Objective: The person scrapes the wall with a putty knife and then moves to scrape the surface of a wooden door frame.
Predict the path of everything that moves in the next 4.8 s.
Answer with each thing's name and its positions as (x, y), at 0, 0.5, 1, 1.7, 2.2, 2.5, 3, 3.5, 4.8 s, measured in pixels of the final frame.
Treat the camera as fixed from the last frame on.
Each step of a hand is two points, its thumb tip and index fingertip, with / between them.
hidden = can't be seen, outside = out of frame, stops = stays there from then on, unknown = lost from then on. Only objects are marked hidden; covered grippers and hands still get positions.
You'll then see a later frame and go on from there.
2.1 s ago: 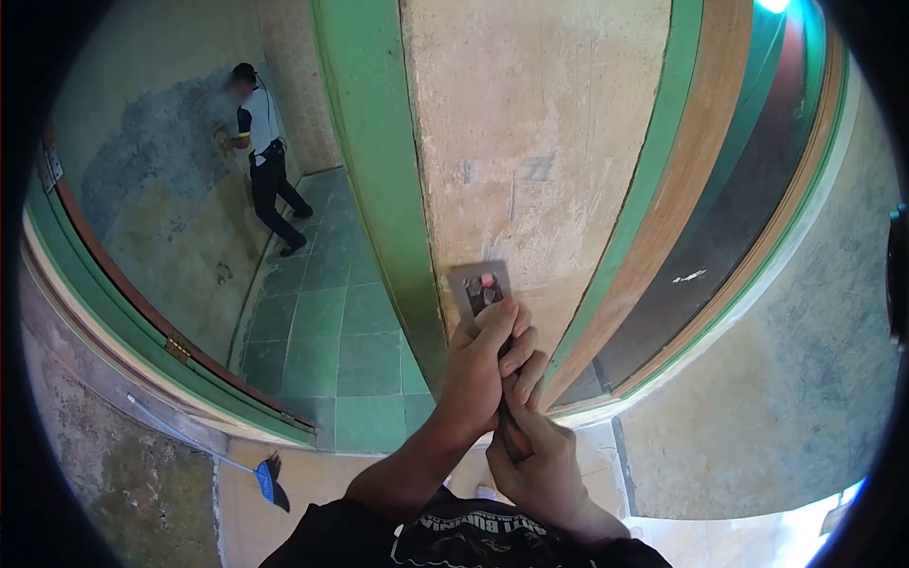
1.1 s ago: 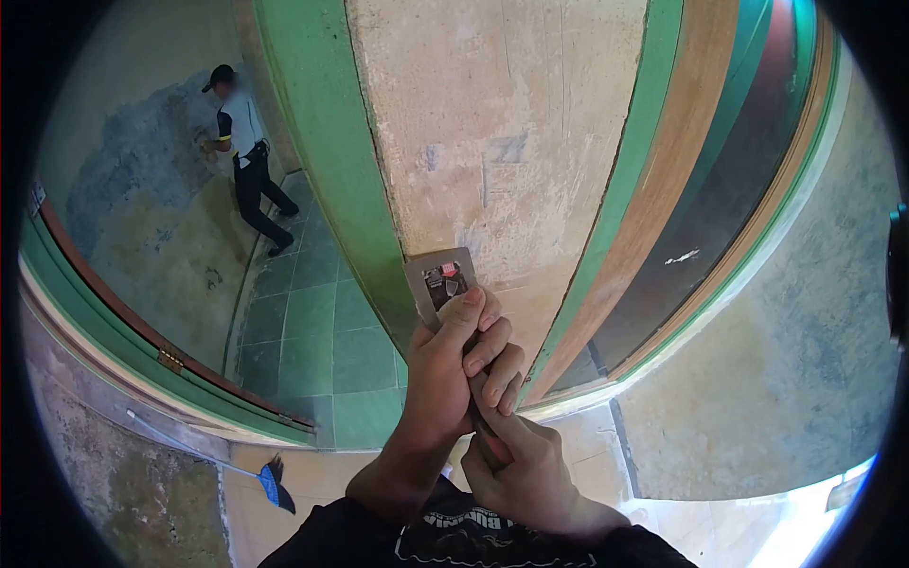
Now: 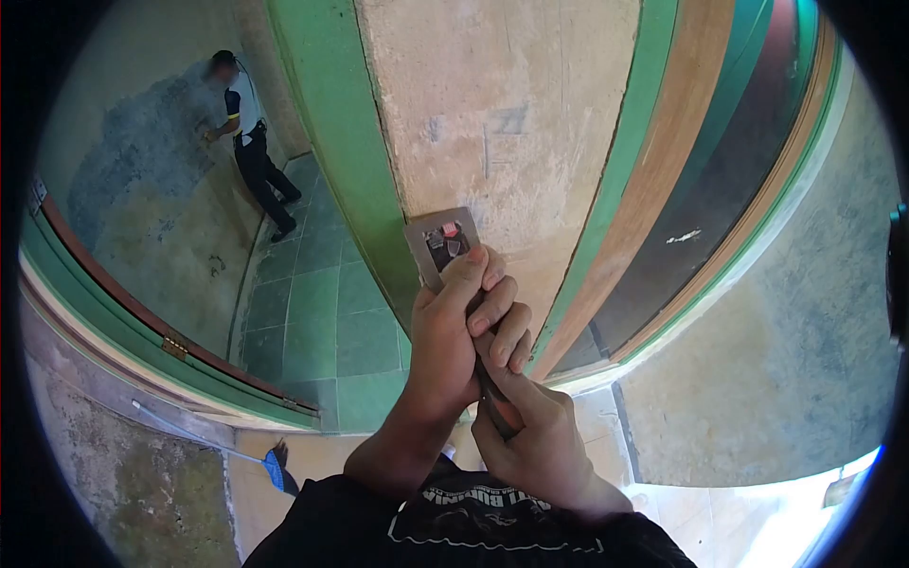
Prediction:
putty knife with black and orange handle: (467, 311) (466, 311) (465, 286) (470, 288) (464, 305) (467, 308) (467, 309) (471, 287) (474, 265)
left hand: (468, 239)/(490, 280) (463, 239)/(483, 280) (468, 224)/(488, 271) (466, 218)/(489, 261) (464, 233)/(484, 276) (468, 229)/(491, 273) (471, 231)/(490, 275) (475, 204)/(492, 252) (476, 175)/(497, 224)
right hand: (487, 413)/(478, 348) (486, 406)/(481, 375) (483, 395)/(482, 364) (493, 405)/(483, 345) (486, 403)/(478, 361) (488, 414)/(479, 354) (485, 413)/(481, 353) (488, 401)/(482, 355) (495, 387)/(484, 312)

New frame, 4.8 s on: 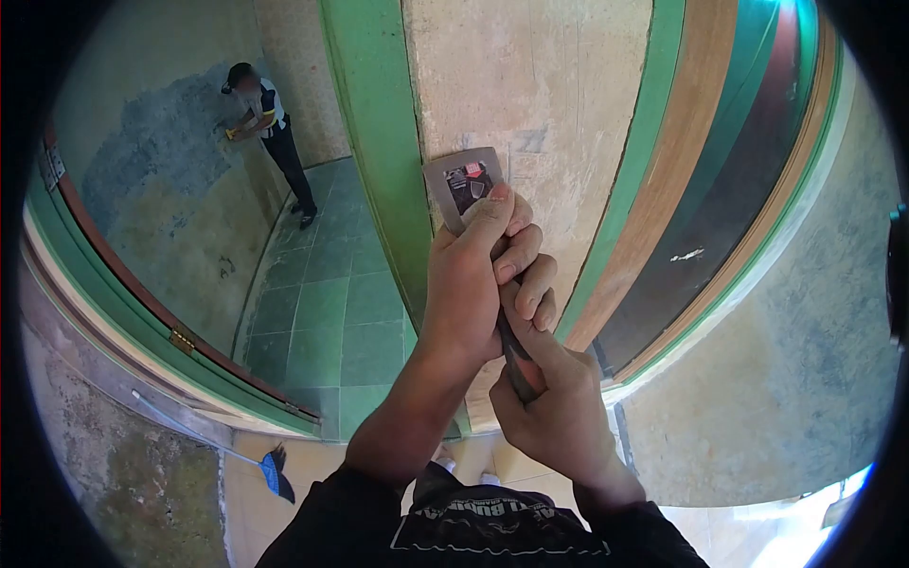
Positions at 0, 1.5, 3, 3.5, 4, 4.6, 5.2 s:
putty knife with black and orange handle: (493, 267) (494, 327) (495, 282) (497, 295) (490, 311) (495, 302) (500, 299)
left hand: (498, 187)/(516, 230) (503, 282)/(528, 294) (494, 211)/(515, 249) (496, 220)/(516, 253) (489, 239)/(505, 266) (498, 234)/(511, 268) (502, 228)/(519, 260)
right hand: (506, 383)/(499, 311) (521, 392)/(536, 339) (508, 374)/(494, 392) (517, 376)/(508, 399) (507, 392)/(495, 407) (514, 379)/(505, 399) (515, 381)/(510, 407)

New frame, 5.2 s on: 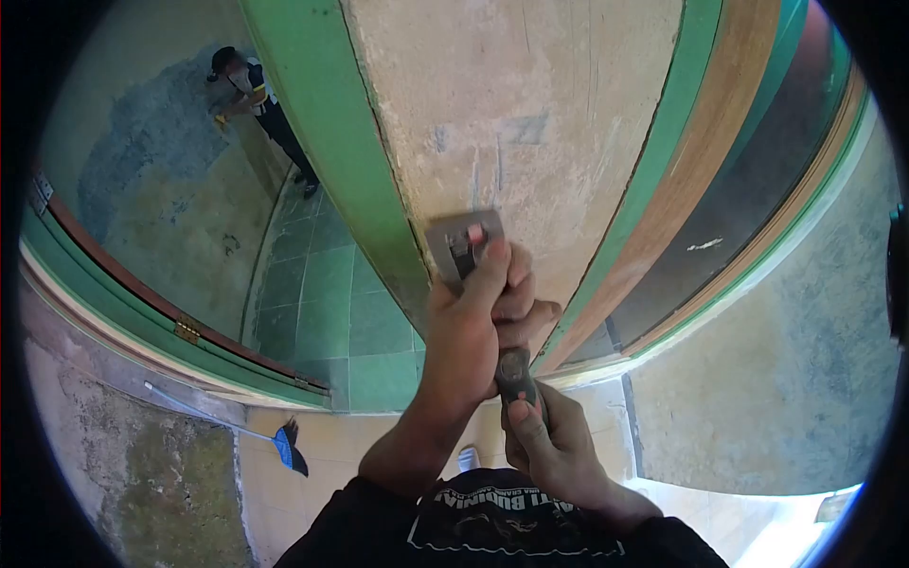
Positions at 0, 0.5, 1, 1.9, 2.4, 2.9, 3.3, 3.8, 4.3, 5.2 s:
left hand: (496, 235)/(517, 274) (498, 235)/(522, 280) (485, 229)/(506, 274) (483, 237)/(504, 283) (483, 227)/(505, 272) (481, 233)/(500, 278) (482, 231)/(501, 273) (489, 226)/(507, 270) (486, 241)/(507, 285) (479, 249)/(515, 280)
right hand: (510, 403)/(505, 424) (519, 399)/(510, 421) (500, 400)/(499, 403) (497, 397)/(490, 396) (502, 381)/(495, 393) (491, 390)/(484, 399) (497, 376)/(491, 384) (495, 390)/(491, 400) (498, 390)/(495, 403) (505, 378)/(493, 396)

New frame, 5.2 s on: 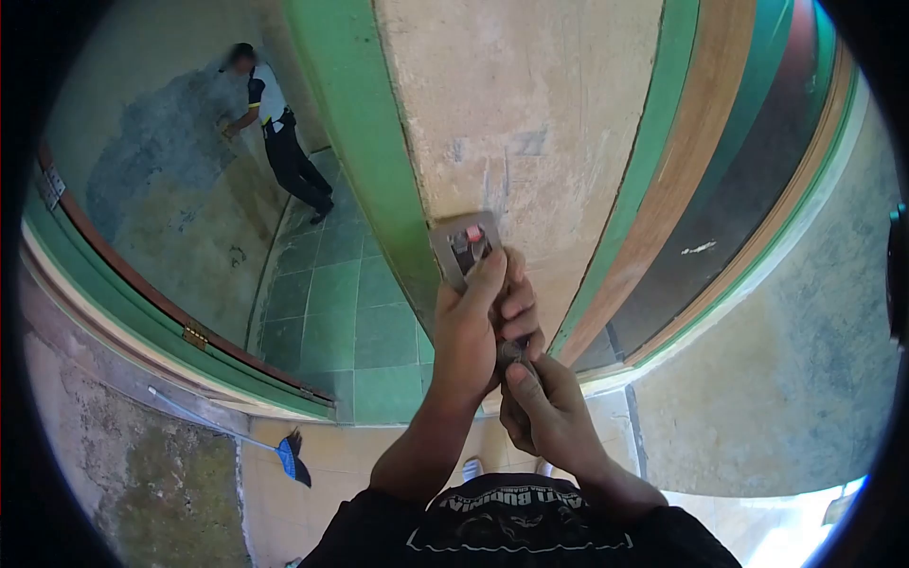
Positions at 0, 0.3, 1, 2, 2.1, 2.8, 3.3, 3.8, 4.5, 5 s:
putty knife with black and orange handle: (493, 310) (492, 357) (549, 355) (500, 376) (491, 370) (461, 338) (462, 339) (467, 309) (468, 321) (465, 298)
left hand: (489, 245)/(520, 272) (449, 332)/(492, 324) (483, 411)/(508, 415) (511, 402)/(523, 397) (504, 400)/(517, 397) (479, 399)/(487, 380) (455, 390)/(480, 389) (470, 375)/(494, 372) stops
right hand: (512, 363)/(502, 383) (505, 398)/(491, 417) (563, 399)/(547, 398) (455, 382)/(475, 362) (452, 375)/(480, 354) (428, 339)/(449, 333) (425, 350)/(467, 316) (415, 325)/(470, 306) (425, 329)/(470, 317) (422, 322)/(465, 304)

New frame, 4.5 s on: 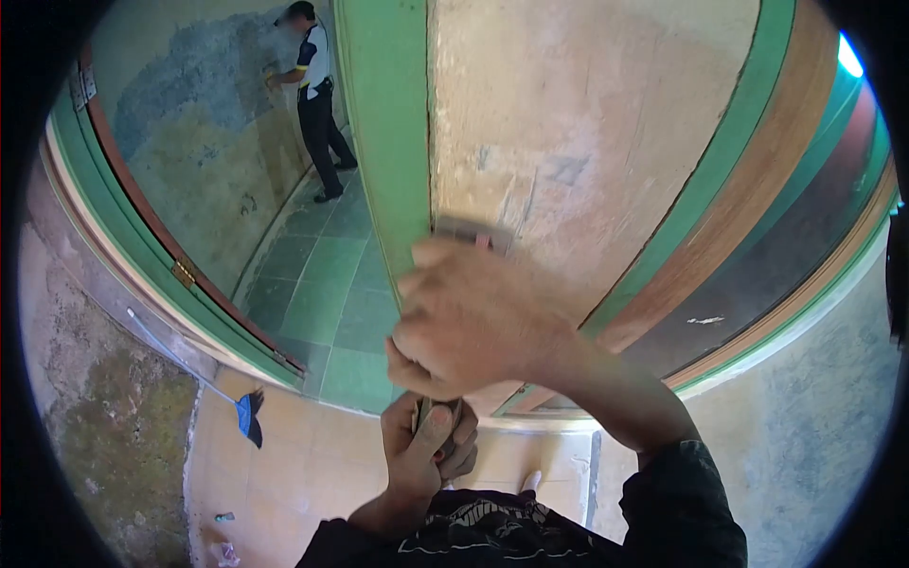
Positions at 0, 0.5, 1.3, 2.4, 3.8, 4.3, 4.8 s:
putty knife with black and orange handle: (450, 344) (453, 319) (454, 302) (445, 352) (544, 392) (489, 374) (491, 352)
left hand: (438, 405)/(458, 411) (442, 407)/(460, 405) (448, 386)/(465, 384) (440, 405)/(462, 399) (462, 414)/(480, 386) (505, 322)/(517, 334) (522, 299)/(535, 325)
right hand: (402, 340)/(454, 340) (399, 334)/(451, 326) (409, 318)/(461, 320) (409, 348)/(452, 349) (525, 435)/(519, 417) (476, 445)/(519, 401) (470, 429)/(508, 394)

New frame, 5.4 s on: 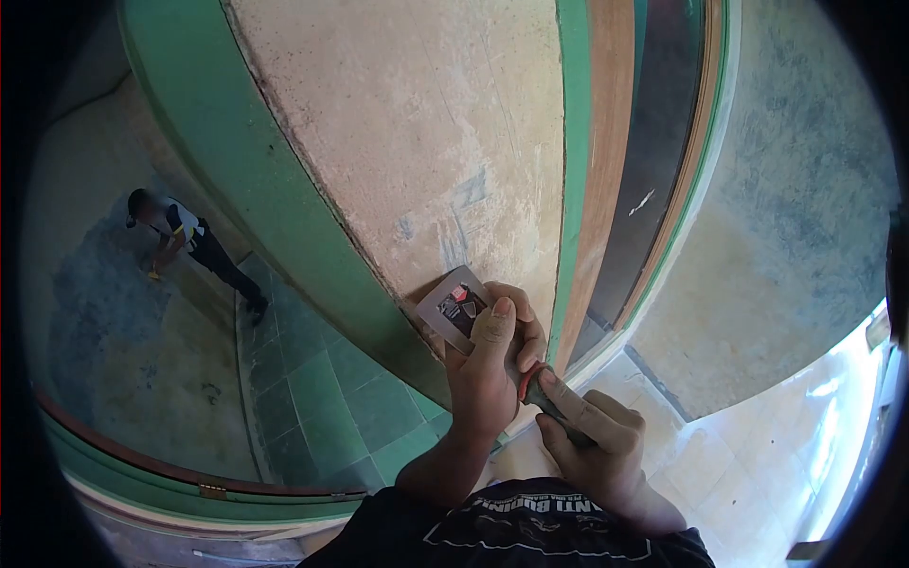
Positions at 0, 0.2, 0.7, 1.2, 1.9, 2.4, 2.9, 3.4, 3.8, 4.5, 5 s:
putty knife with black and orange handle: (507, 354) (504, 353) (499, 354) (499, 349) (494, 343) (492, 346) (499, 342) stops
left hand: (503, 294)/(522, 311) (495, 290)/(511, 318) (491, 303)/(503, 332) (488, 306)/(516, 321) (483, 284)/(496, 308) (481, 288)/(494, 319) (492, 286)/(501, 318) (491, 276)/(504, 307) (489, 274)/(500, 305) (489, 277)/(497, 310) (486, 285)/(499, 315)
right hand: (535, 427)/(543, 376) (540, 424)/(545, 370) (526, 421)/(534, 370) (544, 435)/(543, 384) (540, 425)/(538, 393) (527, 422)/(535, 398) (533, 422)/(541, 389) (538, 420)/(541, 388) (530, 420)/(537, 384) (526, 419)/(529, 386) (525, 418)/(530, 380)

